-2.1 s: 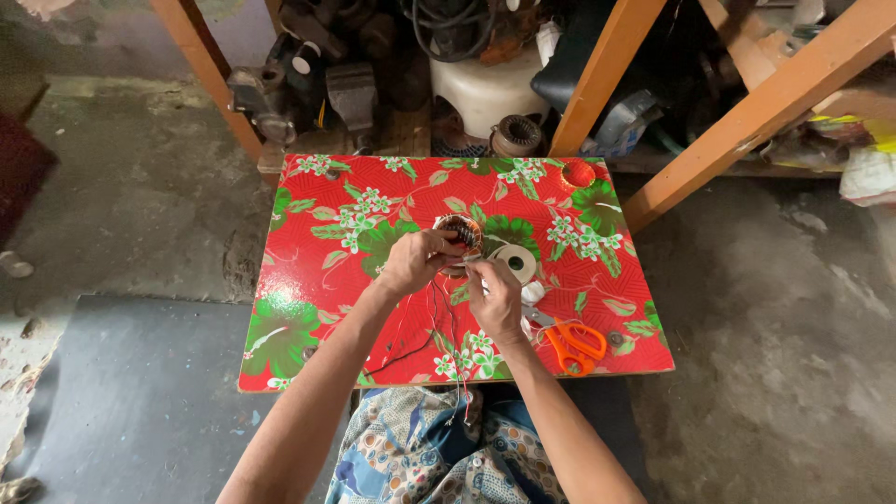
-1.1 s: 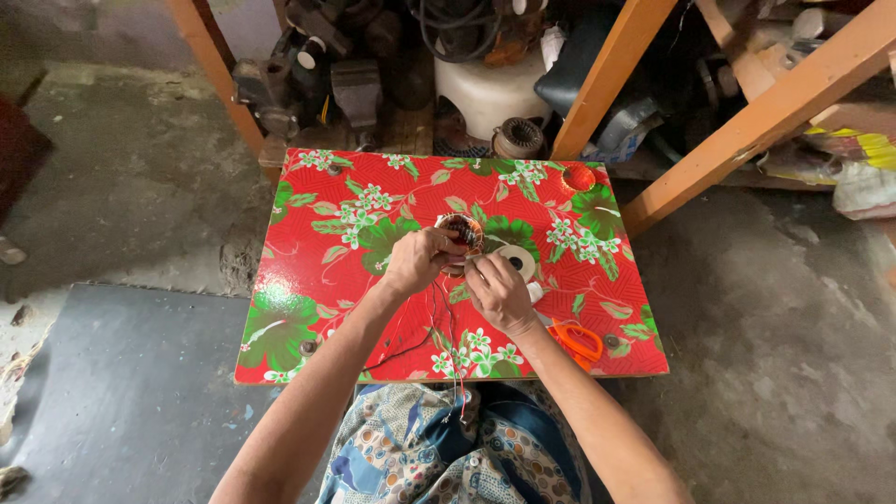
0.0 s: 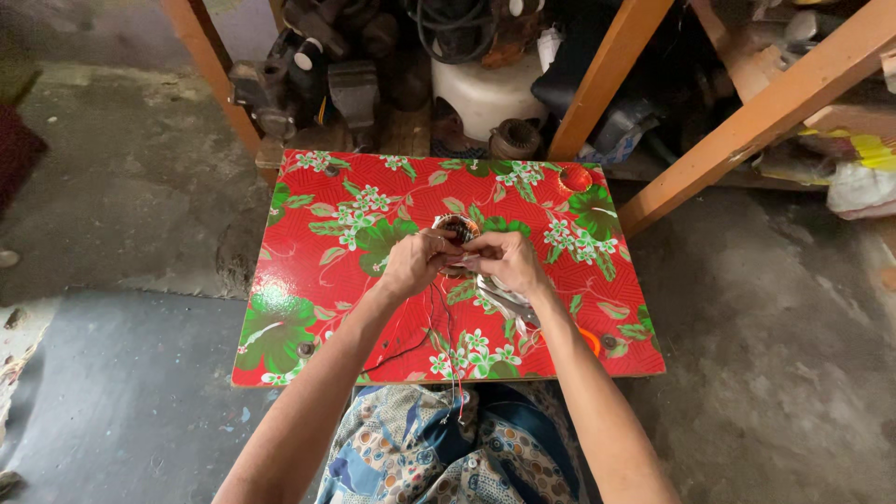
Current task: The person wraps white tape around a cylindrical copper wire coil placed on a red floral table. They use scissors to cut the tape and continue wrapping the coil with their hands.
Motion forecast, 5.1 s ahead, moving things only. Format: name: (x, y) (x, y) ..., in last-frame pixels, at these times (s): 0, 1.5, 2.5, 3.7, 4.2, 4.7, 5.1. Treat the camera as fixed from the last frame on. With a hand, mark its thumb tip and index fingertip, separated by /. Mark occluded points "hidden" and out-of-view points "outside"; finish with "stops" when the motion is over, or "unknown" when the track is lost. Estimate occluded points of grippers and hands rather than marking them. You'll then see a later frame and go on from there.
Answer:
orange-handled scissors: (582, 339) (582, 339) (582, 339) (582, 339) (572, 321) (550, 289) (541, 287)
white tape strip: (501, 298) (500, 295) (501, 291) (493, 287) (489, 282) (482, 281) (479, 279)
left hand: (448, 258)/(459, 252) (448, 270)/(440, 265) (447, 268)/(444, 261) (463, 282)/(456, 250) (459, 267)/(458, 250) stops
right hand: (468, 264)/(463, 248) (471, 262)/(466, 248) (470, 263)/(464, 247) (502, 273)/(500, 251) (505, 296)/(503, 279) (485, 273)/(485, 266) (482, 268)/(485, 264)

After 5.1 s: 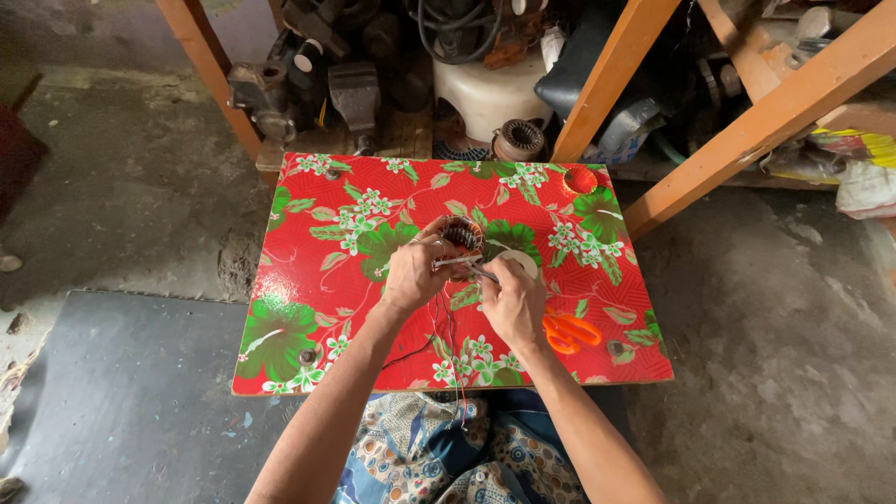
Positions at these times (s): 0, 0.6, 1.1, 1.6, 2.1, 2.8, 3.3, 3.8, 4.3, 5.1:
orange-handled scissors: (552, 319) (554, 290) (555, 304) (553, 318) (559, 279) (556, 271) (554, 266) (555, 265) (558, 259) (552, 253)
white tape strip: (483, 286) (486, 290) (484, 289) (481, 282) (502, 302) (505, 304) stops
left hand: (458, 271)/(459, 253) (457, 271)/(459, 254) (457, 273)/(458, 255) (458, 272)/(456, 256) (460, 270)/(461, 252) (444, 270)/(444, 260) (439, 274)/(444, 265) (436, 279)/(448, 266) (441, 276)/(448, 266) (443, 276)/(443, 272)
right hand: (486, 274)/(489, 271) (482, 271)/(485, 264) (485, 275)/(490, 268) (486, 274)/(490, 272) (483, 267)/(488, 260) (473, 274)/(486, 261) (470, 273)/(471, 245) (470, 274)/(472, 252) (470, 272)/(475, 250) (471, 275)/(480, 252)

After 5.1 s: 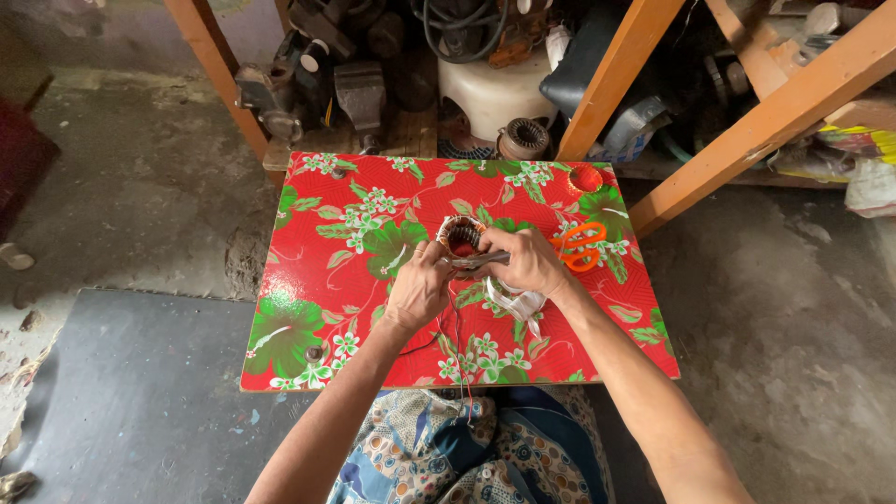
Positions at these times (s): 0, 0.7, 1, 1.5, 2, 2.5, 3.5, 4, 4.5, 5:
orange-handled scissors: (557, 249) (560, 242) (559, 242) (559, 241) (559, 239) (564, 240) (587, 297) stops
right hand: (476, 272)/(485, 249) (482, 268)/(478, 252) (480, 266)/(479, 251) (477, 271)/(478, 253) (467, 273)/(489, 250) (467, 275)/(494, 253) (472, 272)/(469, 246) stops

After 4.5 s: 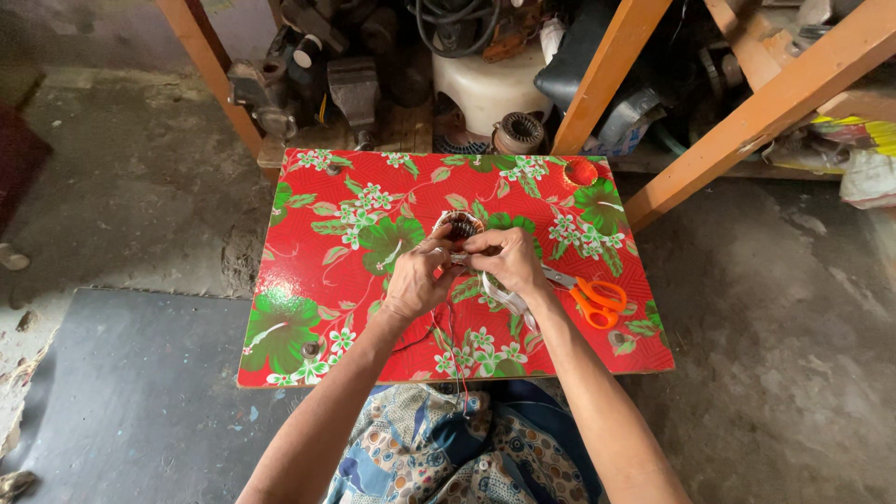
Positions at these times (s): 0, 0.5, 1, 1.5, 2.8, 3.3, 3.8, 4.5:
white tape strip: (503, 295) (506, 296) (534, 286) (536, 286) (487, 285) (489, 286) (539, 287) (491, 287)

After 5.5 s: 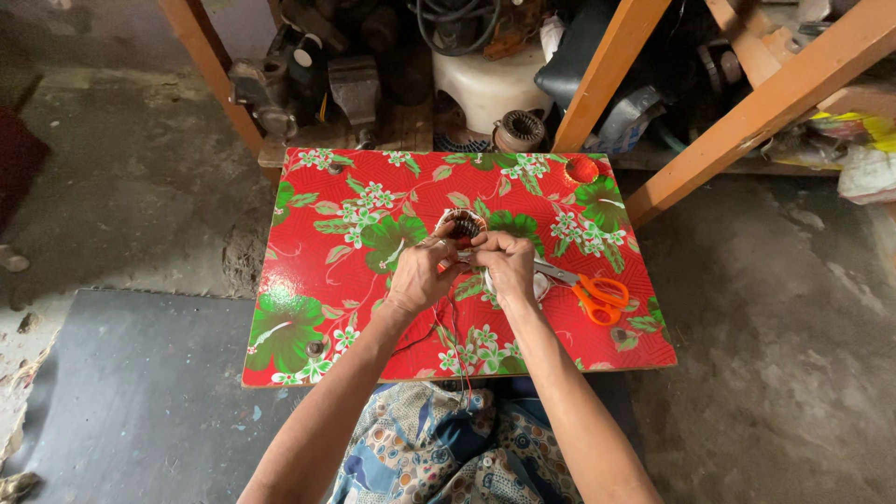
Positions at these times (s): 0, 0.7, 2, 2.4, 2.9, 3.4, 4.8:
white tape strip: (493, 284) (496, 288) (499, 294) (505, 294) (499, 292) (493, 288) (537, 286)

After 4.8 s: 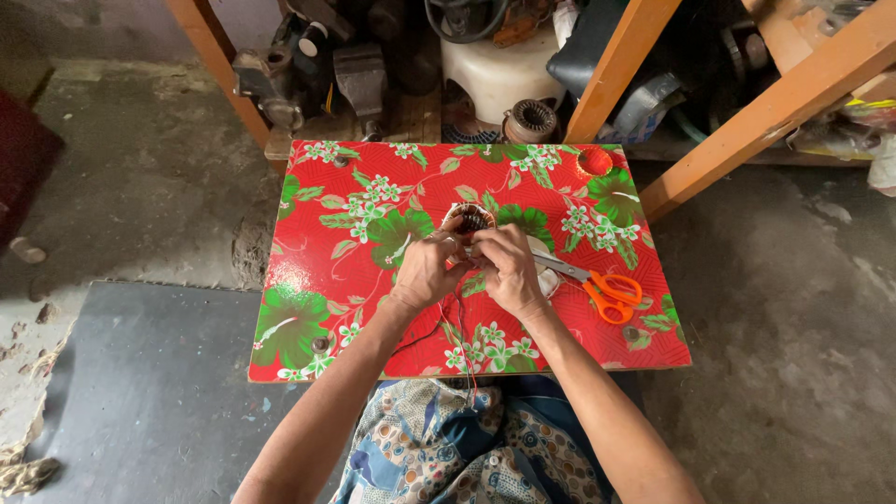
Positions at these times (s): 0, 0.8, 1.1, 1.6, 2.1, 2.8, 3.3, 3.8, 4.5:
white tape strip: (546, 283) (508, 292) (508, 289) (515, 292) (514, 291) (515, 292) (502, 288) (548, 282) (547, 286)
left hand: (465, 266)/(459, 258) (459, 261)/(456, 257) (466, 266)/(462, 254) (462, 261)/(457, 257) (458, 260)/(456, 255) (461, 263)/(464, 246) (460, 261)/(458, 254) (458, 260)/(458, 247) (454, 247)/(459, 219)

